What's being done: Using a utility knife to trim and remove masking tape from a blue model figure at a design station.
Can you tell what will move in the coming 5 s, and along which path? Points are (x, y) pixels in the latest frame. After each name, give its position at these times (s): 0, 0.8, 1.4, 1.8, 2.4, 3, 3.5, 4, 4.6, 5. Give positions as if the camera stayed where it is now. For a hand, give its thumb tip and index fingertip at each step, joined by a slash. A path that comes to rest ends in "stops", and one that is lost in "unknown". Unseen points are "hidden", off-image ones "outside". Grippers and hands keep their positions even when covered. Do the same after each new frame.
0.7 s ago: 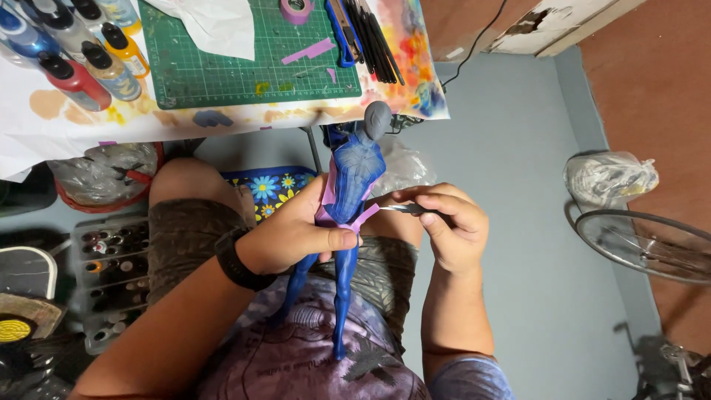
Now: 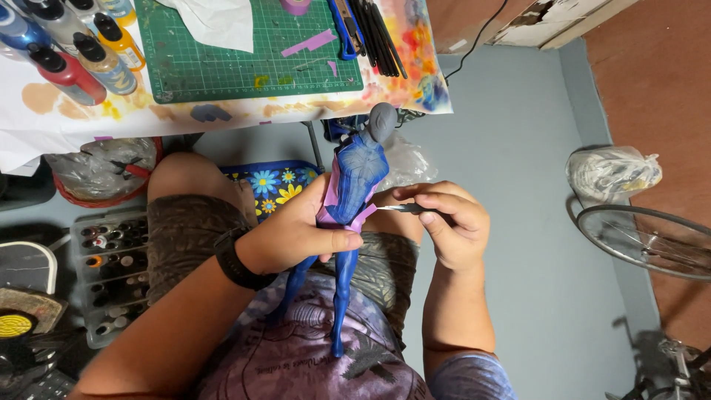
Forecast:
slim black craft knife: (414, 209) (412, 208) (411, 209) (418, 203) (399, 224) (387, 228) (395, 217) (392, 222) stops
left hand: (358, 243)/(363, 190) (357, 235)/(364, 182) (350, 230)/(360, 186) (349, 231)/(356, 187) (349, 224)/(353, 185) (351, 233)/(357, 184) stops
right hand: (420, 213)/(419, 202) (418, 212)/(416, 200) (416, 213)/(414, 201) (422, 210)/(423, 196) (368, 222)/(377, 210) (364, 214)/(367, 216) (364, 212)/(371, 210) (358, 214)/(367, 211) stops

